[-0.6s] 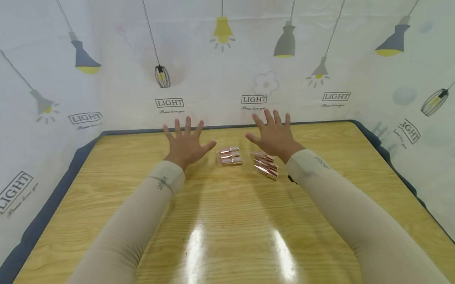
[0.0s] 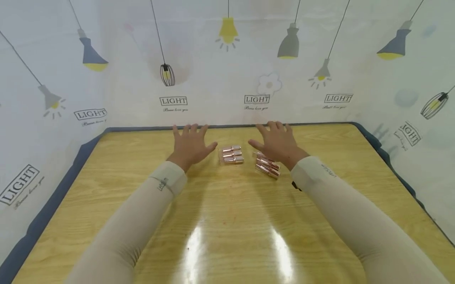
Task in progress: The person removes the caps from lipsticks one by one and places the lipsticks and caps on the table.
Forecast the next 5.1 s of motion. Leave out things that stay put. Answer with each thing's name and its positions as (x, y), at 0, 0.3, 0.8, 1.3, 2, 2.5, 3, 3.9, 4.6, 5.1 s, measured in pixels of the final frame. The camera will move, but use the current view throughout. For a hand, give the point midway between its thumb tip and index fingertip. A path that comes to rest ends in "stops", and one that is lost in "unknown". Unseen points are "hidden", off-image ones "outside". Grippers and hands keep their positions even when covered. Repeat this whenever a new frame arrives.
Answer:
rose-gold lipstick: (268, 171) (268, 171) (268, 171) (264, 174) (242, 175) (242, 179) stops
clear pink lipstick cap: (261, 167) (261, 167) (261, 167) (258, 171) (235, 174) (234, 177) (233, 179) stops
left hand: (214, 134) (217, 144) (219, 165) (225, 171) (238, 169) (241, 176) (239, 177) (238, 180) stops
right hand: (253, 134) (260, 153) (269, 172) (269, 177) (247, 178) (244, 180) stops

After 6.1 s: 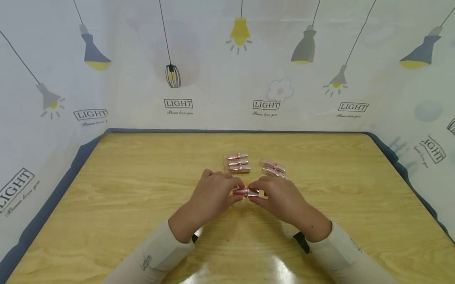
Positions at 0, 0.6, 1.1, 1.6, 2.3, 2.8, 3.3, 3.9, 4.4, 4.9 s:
rose-gold lipstick: (247, 192) (248, 193) (252, 190) (254, 188) (254, 185) (248, 182) (243, 183) (242, 184) stops
clear pink lipstick cap: (239, 192) (239, 193) (232, 189) stops
left hand: (243, 193) (241, 194) (236, 190) (233, 188) stops
right hand: (248, 193) (250, 193) (254, 192) (256, 191) (255, 189) (249, 185) (242, 184) (240, 188) (240, 189) (260, 176)

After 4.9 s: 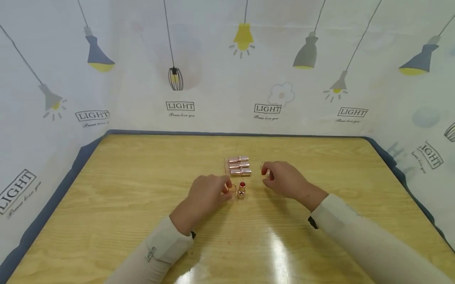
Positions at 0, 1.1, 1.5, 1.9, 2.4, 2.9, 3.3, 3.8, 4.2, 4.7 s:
rose-gold lipstick: hidden (274, 176) (276, 175) (272, 183) (263, 198) (254, 192) (258, 190) (261, 195) stops
clear pink lipstick cap: hidden (267, 173) (268, 172) (261, 178) (250, 192) (243, 189) (244, 189) (245, 193) stops
left hand: (233, 192) (232, 191) (232, 190) (242, 181) (251, 191) (245, 189) (244, 189) (246, 192) stops
right hand: (261, 179) (277, 179) (276, 179) (268, 185) (256, 195) (250, 192) (251, 192) (251, 195) stops

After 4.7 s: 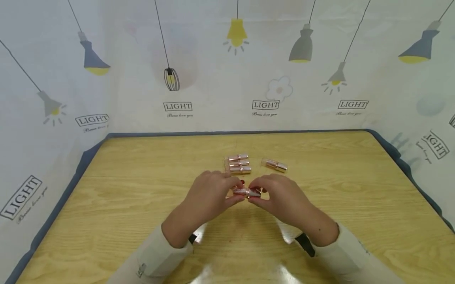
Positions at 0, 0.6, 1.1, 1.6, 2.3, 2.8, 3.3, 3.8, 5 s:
rose-gold lipstick: (248, 192) (248, 194) (247, 196) (252, 192) (254, 185) (253, 186) (248, 194) (244, 200) (243, 201)
clear pink lipstick cap: (239, 192) (238, 194) (238, 195) (231, 192) (229, 190) (230, 191) (230, 194) (231, 197) (229, 200)
left hand: (242, 192) (242, 195) (241, 195) (234, 191) (231, 193) (231, 196) stops
right hand: (248, 194) (248, 195) (249, 196) (252, 193) (257, 188) (254, 190) (248, 196) (245, 202) (255, 200)

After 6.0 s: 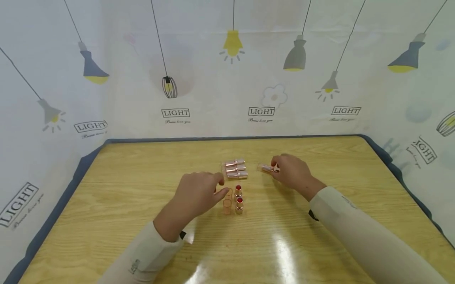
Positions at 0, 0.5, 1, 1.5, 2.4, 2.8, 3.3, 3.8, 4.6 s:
rose-gold lipstick: (271, 169) (270, 169) (266, 175) (271, 182) (261, 186) (256, 188) (251, 192) (248, 199) (246, 203)
clear pink lipstick cap: (263, 167) (263, 167) (258, 172) (262, 179) (252, 183) (245, 186) (242, 191) (239, 199) (237, 202)
left hand: (225, 186) (236, 188) (244, 184) (258, 178) (250, 185) (244, 188) (239, 193) (240, 199) (238, 202)
right hand: (270, 170) (269, 171) (265, 177) (268, 184) (263, 188) (258, 190) (254, 195) (251, 201) (249, 204)

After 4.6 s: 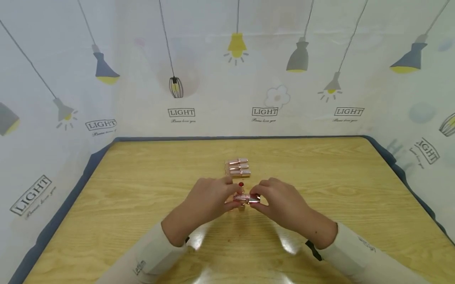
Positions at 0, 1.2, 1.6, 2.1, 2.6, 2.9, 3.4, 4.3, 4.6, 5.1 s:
rose-gold lipstick: (248, 199) (254, 202) (253, 204) (248, 209) (243, 213) stops
clear pink lipstick cap: (239, 198) (227, 205) (229, 212) stops
left hand: (240, 199) (228, 205) (230, 212) (230, 213) stops
right hand: (252, 201) (256, 203) (254, 205) (249, 210) (244, 215) (243, 216) (245, 217) (248, 175) stops

